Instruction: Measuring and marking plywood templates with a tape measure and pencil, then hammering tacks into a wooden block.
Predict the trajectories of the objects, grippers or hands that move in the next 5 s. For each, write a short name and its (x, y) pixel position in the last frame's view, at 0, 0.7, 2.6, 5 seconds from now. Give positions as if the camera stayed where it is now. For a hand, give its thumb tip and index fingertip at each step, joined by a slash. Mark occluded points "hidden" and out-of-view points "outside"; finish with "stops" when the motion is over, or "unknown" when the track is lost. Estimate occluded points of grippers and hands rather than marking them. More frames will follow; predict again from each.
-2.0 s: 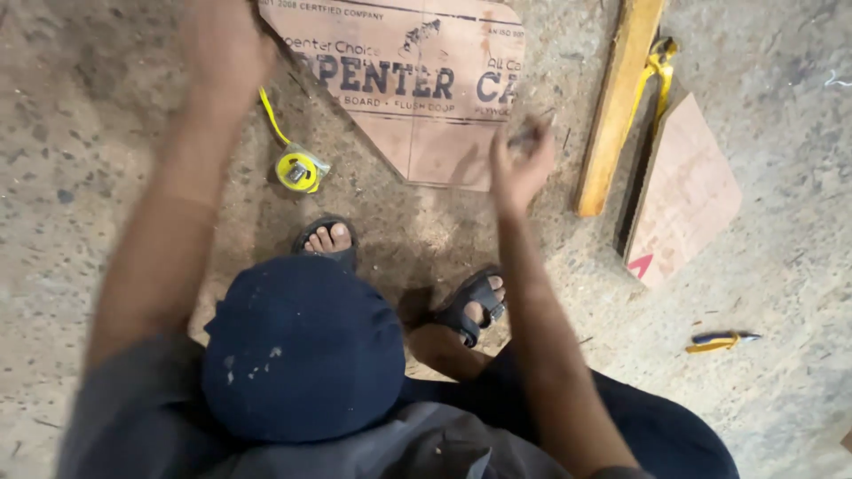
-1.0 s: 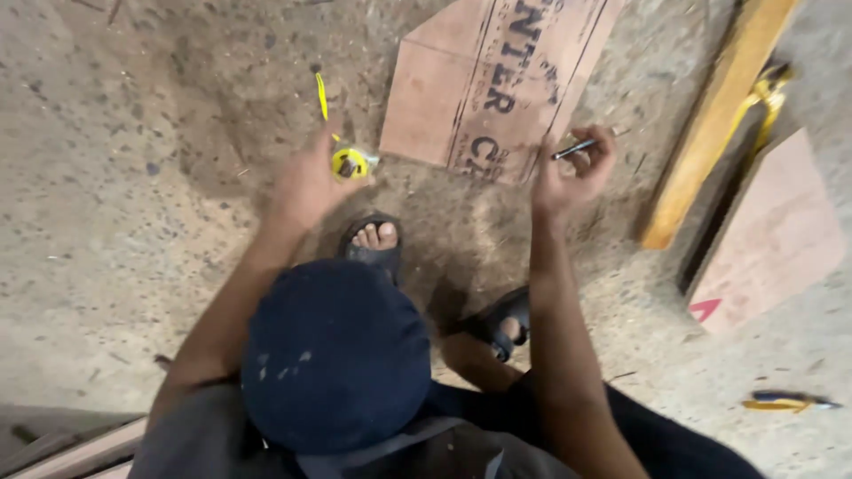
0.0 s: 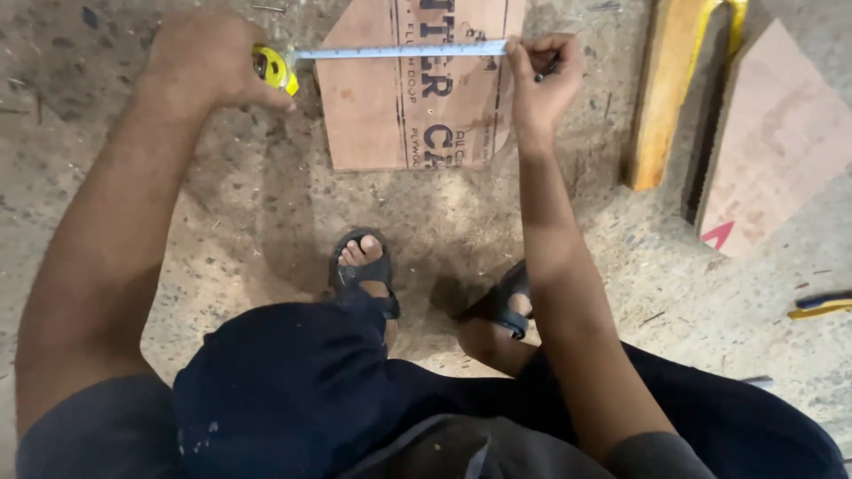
yellow tape measure: (276, 69) (291, 73) (283, 34) (277, 17)
black pencil: (546, 69) (508, 98) (518, 92) (585, 0)
left hand: (288, 119)/(261, 61) (304, 116)/(274, 58) (305, 78)/(269, 11) (307, 79)/(268, 23)
right hand: (514, 43)/(535, 46) (485, 74)/(483, 70) (491, 75)/(491, 74) (531, 2)/outside

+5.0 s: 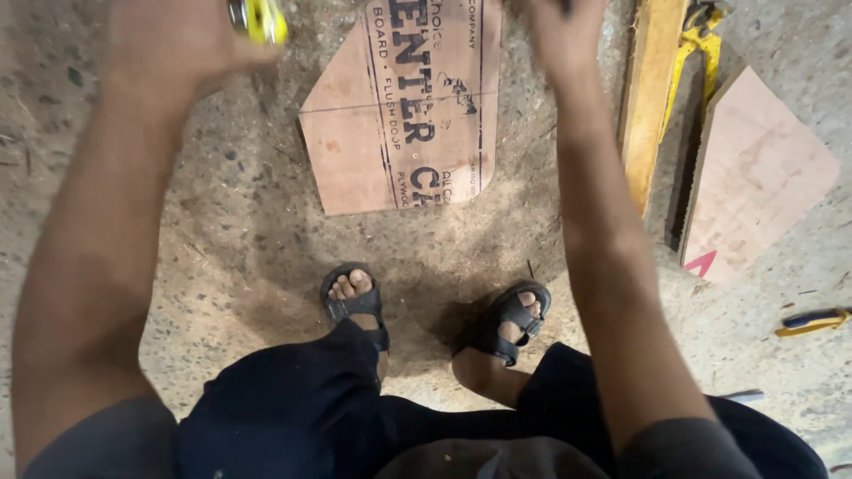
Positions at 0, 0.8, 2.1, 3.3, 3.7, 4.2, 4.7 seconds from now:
plywood piece with black printed lettering: (410, 93) (410, 93) (410, 93) (410, 93) (410, 93) (435, 95) (465, 89)
yellow tape measure: (260, 19) (282, 103) (275, 163) stops
black pencil: (564, 5) (542, 56) (532, 77) (519, 158) (502, 165) (504, 172) (547, 152)
left hand: (290, 82)/(250, 25) (301, 141)/(260, 106) (371, 179)/(310, 113) (364, 182)/(305, 128) (370, 179)/(312, 122) (374, 179)/(319, 121) (397, 178)/(358, 118)
right hand: (513, 6)/(519, 4) (511, 51)/(531, 46) (501, 66)/(503, 66) (506, 139)/(501, 134) (483, 143)/(480, 138) (490, 153)/(488, 147) (522, 138)/(542, 129)

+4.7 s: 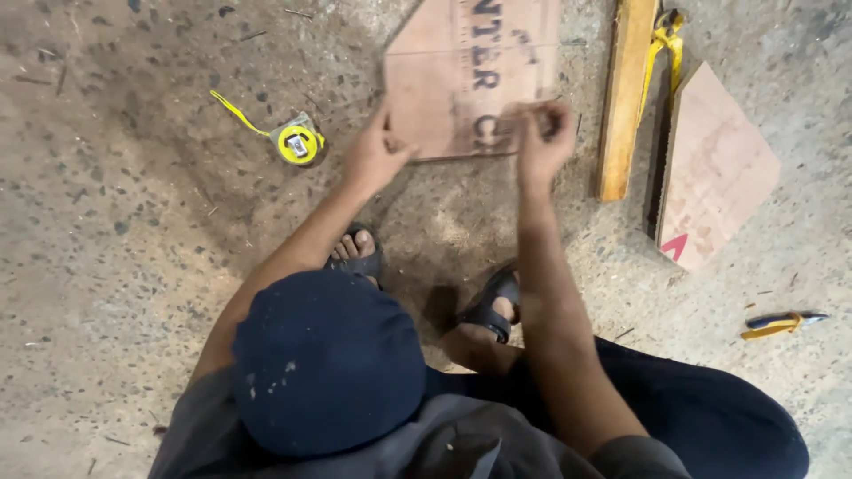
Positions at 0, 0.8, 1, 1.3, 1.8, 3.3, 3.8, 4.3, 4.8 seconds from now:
plywood piece with black printed lettering: (477, 56) (444, 140) stops
yellow tape measure: (298, 142) (298, 142) (298, 142) (298, 142) (285, 156) (314, 122) (323, 123) stops
black pencil: (549, 125) (416, 163) (422, 166) (468, 122) (565, 68) (567, 105) (493, 120) (542, 104) (538, 118)
plain plywood piece with a brown stain: hidden (226, 82) (240, 82) (346, 82) (436, 59) (442, 75) stops
left hand: (412, 148)/(379, 92) (147, 73)/(157, 70) (184, 127)/(193, 118) (404, 179)/(408, 180) (306, 174)/(265, 124) (320, 155)/(307, 113) (324, 156)/(309, 116) (332, 160)/(306, 120) (332, 165)/(310, 119)
right hand: (526, 113)/(544, 104) (381, 175)/(417, 140) (393, 181)/(413, 148) (448, 119)/(459, 96) (538, 70)/(570, 32) (552, 84)/(557, 85) (473, 108)/(470, 103) (539, 88)/(536, 100) (511, 103)/(509, 105)

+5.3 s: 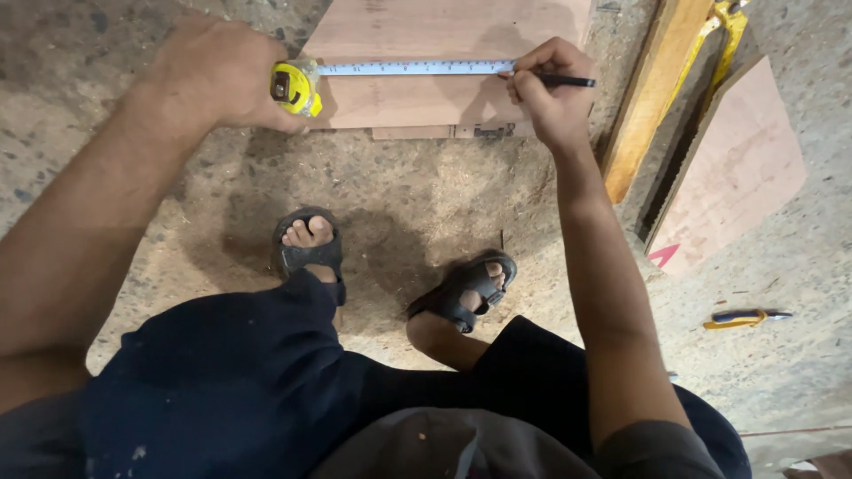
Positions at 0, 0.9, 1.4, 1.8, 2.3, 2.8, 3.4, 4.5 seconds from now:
yellow tape measure: (296, 88) (306, 90) (310, 72) (313, 57) (317, 36) (369, 147) (347, 132) (295, 90)
black pencil: (552, 79) (499, 89) (492, 99) (494, 89) (491, 166) (470, 31) (462, 112) (533, 102)
plain plywood piece with a brown stain: (446, 43) (446, 43) (446, 43) (446, 43) (446, 43) (319, 38) (468, 72) (468, 72)
right hand: (525, 68)/(523, 69) (467, 80)/(468, 79) (458, 91)/(458, 89) (459, 81)/(460, 79) (502, 144)/(500, 142) (434, 49)/outside (430, 125)/(447, 105) (508, 85)/(508, 75)

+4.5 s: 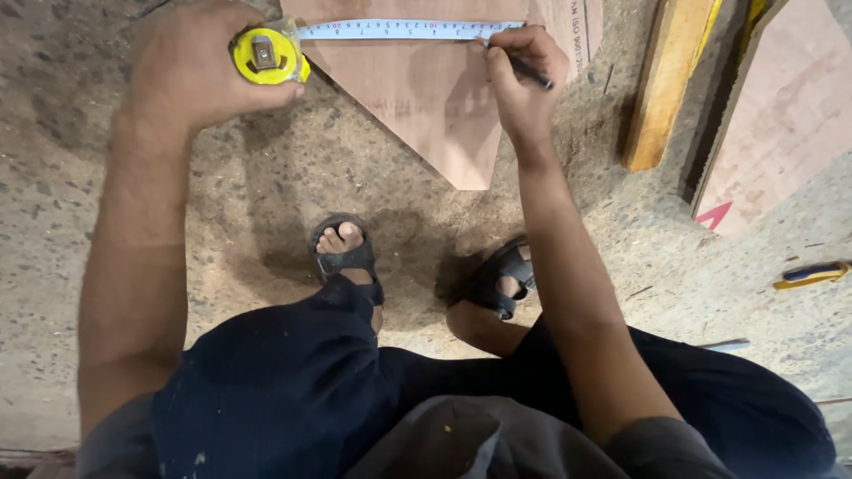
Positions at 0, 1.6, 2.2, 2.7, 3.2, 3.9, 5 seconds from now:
yellow tape measure: (269, 56) hidden outside outside outside outside outside
black pencil: (522, 65) (539, 73) (521, 57) (537, 54) (525, 56) (578, 74) (608, 45)
plain plywood piece with a brown stain: (415, 47) (415, 47) (415, 47) (415, 47) (415, 47) (415, 47) (425, 13)
left hand: (292, 91)/(258, 40) outside outside outside outside outside outside
right hand: (495, 47)/(495, 36) (531, 43)/(527, 39) (508, 30)/(511, 25) (517, 25)/(518, 26) (520, 18)/(521, 18) (563, 38)/(559, 24) (558, 76)/(587, 54)

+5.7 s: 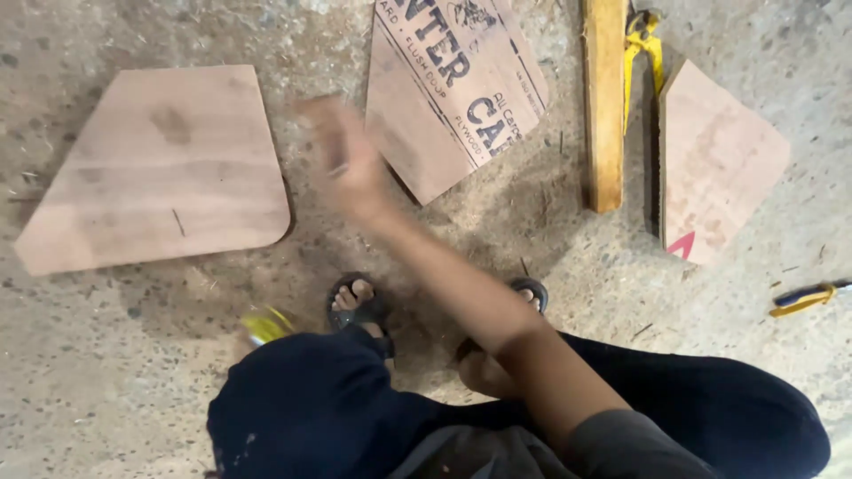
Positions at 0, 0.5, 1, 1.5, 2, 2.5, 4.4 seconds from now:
yellow tape measure: (266, 327) (356, 199) (366, 182) (368, 135) (368, 141) (349, 150) (385, 111)
black pencil: (337, 160) (435, 178) (508, 191) (568, 202) (531, 198) (500, 193) (492, 192)
left hand: (182, 253)/(204, 218) (360, 211)/(354, 193) (377, 198)/(363, 176) (382, 155)/(364, 124) (384, 159)/(363, 125) (367, 168)/(347, 133) (394, 122)/(371, 110)
right hand: (291, 135)/(282, 124) (405, 203)/(411, 184) (513, 187)/(511, 190) (552, 187)/(563, 195) (512, 179)/(511, 173) (480, 184)/(484, 184) (470, 176)/(477, 177)

